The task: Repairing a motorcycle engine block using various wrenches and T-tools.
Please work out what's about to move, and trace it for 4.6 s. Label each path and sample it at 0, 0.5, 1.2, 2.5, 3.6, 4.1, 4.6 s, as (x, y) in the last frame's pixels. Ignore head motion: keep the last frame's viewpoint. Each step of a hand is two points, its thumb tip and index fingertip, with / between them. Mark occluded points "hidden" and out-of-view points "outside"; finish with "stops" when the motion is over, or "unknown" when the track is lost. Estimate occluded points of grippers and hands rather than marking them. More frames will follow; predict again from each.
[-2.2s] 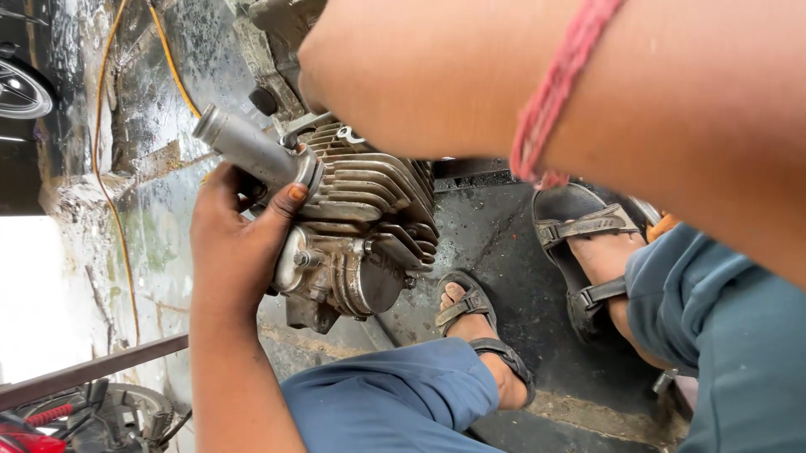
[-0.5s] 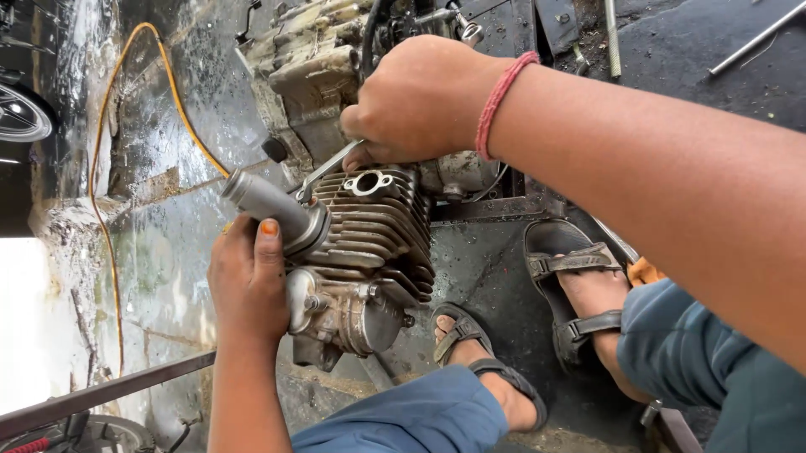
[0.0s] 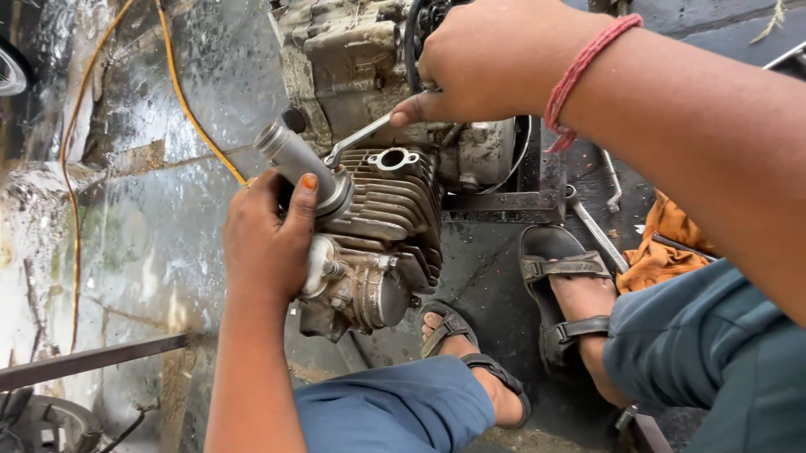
silver ring spanner: (393, 118) (419, 100) (385, 119) (354, 165) (423, 77) (386, 95) (389, 88)
motorcycle engine block: (371, 157) (374, 158) (362, 153) (338, 166) (326, 157) (334, 155) (334, 150)
left hand: (313, 179)/(291, 182) (315, 181)/(286, 189) (305, 173)/(281, 180) (305, 167)/(283, 174) (289, 164)/(285, 181) stops
right hand: (399, 118)/(477, 92) (423, 118)/(484, 79) (465, 145)/(404, 98) (440, 181)/(372, 130) (422, 60)/(456, 36) (401, 95)/(410, 83) (401, 96)/(410, 81)

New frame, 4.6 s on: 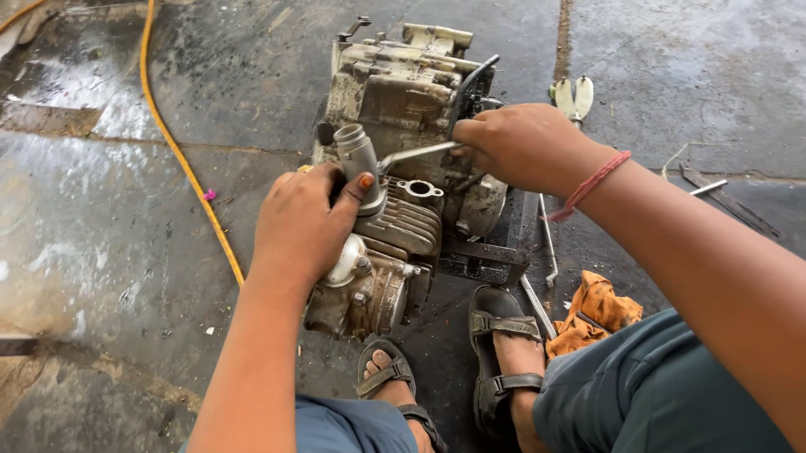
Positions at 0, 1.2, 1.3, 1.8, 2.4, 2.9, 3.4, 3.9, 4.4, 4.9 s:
silver ring spanner: (453, 145) (402, 180) (400, 179) (450, 181) (459, 123) (434, 140) (431, 143) (452, 127) (422, 167) (399, 171)
motorcycle engine block: (403, 179) (387, 177) (381, 176) (390, 182) (344, 176) (365, 171) (382, 170) (386, 171) (383, 172) (370, 177)
left hand: (368, 180)/(341, 188) (360, 173)/(338, 186) (361, 172)/(339, 184) (366, 175)/(336, 183) (355, 169)/(328, 186) (357, 170)/(329, 189) (365, 173)/(333, 186) (367, 172)/(337, 182) (367, 169)/(336, 188) (358, 169)/(330, 184)
right hand: (464, 153)/(470, 144) (470, 225)/(427, 175) (470, 214)/(425, 167) (463, 190)/(492, 194) (437, 135)/(451, 88) (431, 151)/(455, 136) (423, 154)/(457, 144) (444, 138)/(485, 134) (443, 178)/(428, 153) (441, 192)/(424, 167)

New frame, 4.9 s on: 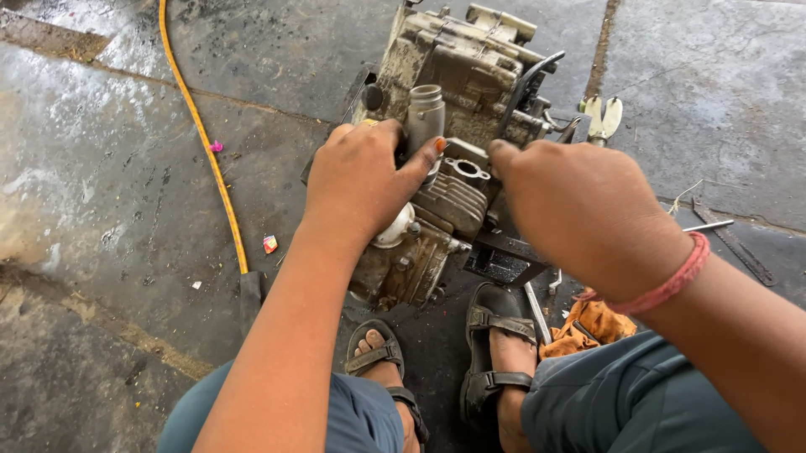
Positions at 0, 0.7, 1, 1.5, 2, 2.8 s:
silver ring spanner: (484, 154) (489, 157) (496, 159) (524, 170) (540, 171) (534, 144)
motorcycle engine block: (443, 154) (448, 150) (441, 150) (431, 162) (427, 154) (437, 144)
left hand: (439, 142)/(395, 152) (435, 159)/(401, 139) (455, 179)/(481, 141) (458, 168)/(474, 154) (458, 174)/(468, 151) (437, 112)/(398, 85)
right hand: (526, 182)/(507, 154) (453, 192)/(539, 183) (497, 189)/(518, 172) (482, 156)/(569, 148) (473, 205)/(559, 190) (665, 48)/(638, 87)

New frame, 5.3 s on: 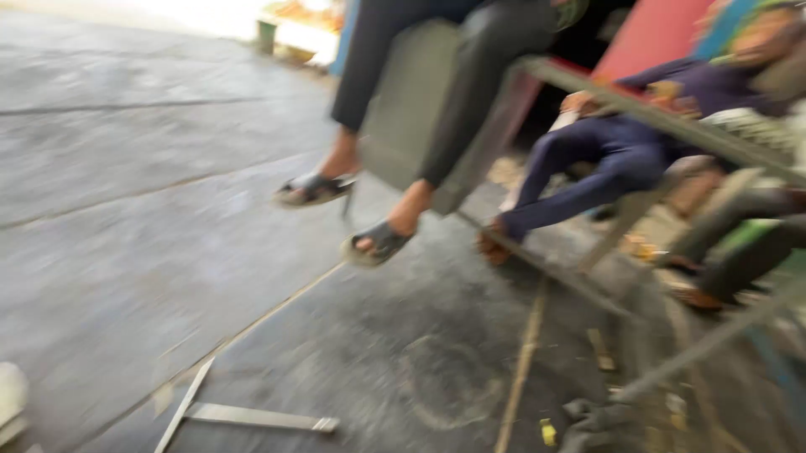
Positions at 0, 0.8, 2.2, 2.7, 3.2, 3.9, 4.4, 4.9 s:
left hand: (65, 406)/(47, 388) outside outside outside outside outside outside outside
right hand: (308, 283)/(324, 280) outside/(84, 446) outside/(11, 419) outside outside outside outside outside

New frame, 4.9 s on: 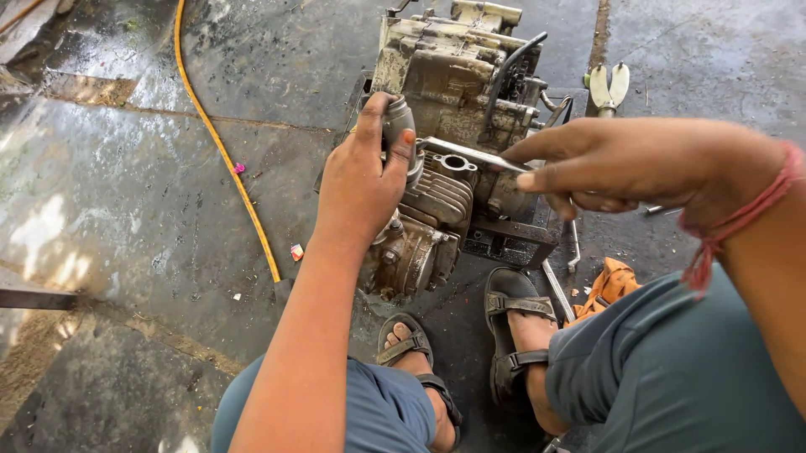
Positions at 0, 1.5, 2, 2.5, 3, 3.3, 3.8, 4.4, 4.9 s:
silver ring spanner: (501, 164) (473, 165) (461, 138) (461, 137) (465, 134) (471, 153) (519, 164) (515, 180) (442, 212)
motorcycle engine block: (438, 148) (433, 144) (420, 142) (416, 143) (418, 148) (411, 158) (398, 149) (393, 151) (394, 163)
left hand: (404, 134)/(383, 93) (394, 133)/(378, 93) (393, 137)/(376, 98) (396, 136)/(362, 89) (396, 140)/(361, 90) (391, 143)/(358, 93) (391, 143)/(353, 97) (384, 152)/(352, 99) (376, 154)/(346, 100)
right hand: (521, 180)/(509, 167) (468, 181)/(491, 196) (457, 130)/(491, 148) (462, 124)/(515, 153) (469, 129)/(517, 153) (475, 180)/(529, 184) (560, 172)/(589, 188) (552, 190)/(587, 217) (456, 247)/(477, 274)

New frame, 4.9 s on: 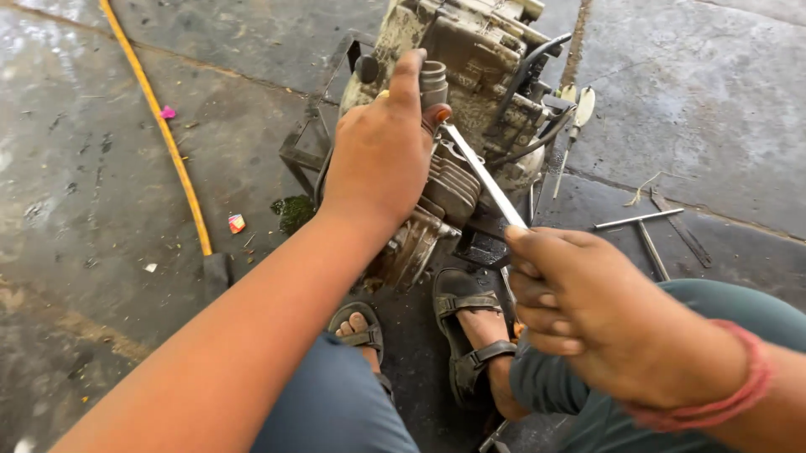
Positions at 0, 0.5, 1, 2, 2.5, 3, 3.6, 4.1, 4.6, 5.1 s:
silver ring spanner: (501, 201) (485, 211) (547, 134) (502, 139) (493, 152) (501, 181) (450, 139) stops
motorcycle engine block: (441, 138) (454, 129) (464, 135) (467, 137) (451, 141) (438, 137) (435, 126) (440, 118) (443, 122) (443, 127)
left hand: (419, 123)/(409, 52) (439, 108)/(413, 49) (445, 126)/(411, 51) (436, 157)/(398, 83) (429, 148)/(391, 85) (419, 157)/(387, 98) stops
right hand: (510, 241)/(534, 271) (473, 212)/(474, 239) (544, 130)/(526, 151) (511, 134)/(517, 154) (501, 149)/(519, 179) (491, 202)/(528, 209) (453, 130)/(462, 167) (455, 131)/(481, 152) (447, 124)/(473, 150) (450, 125)/(471, 152)

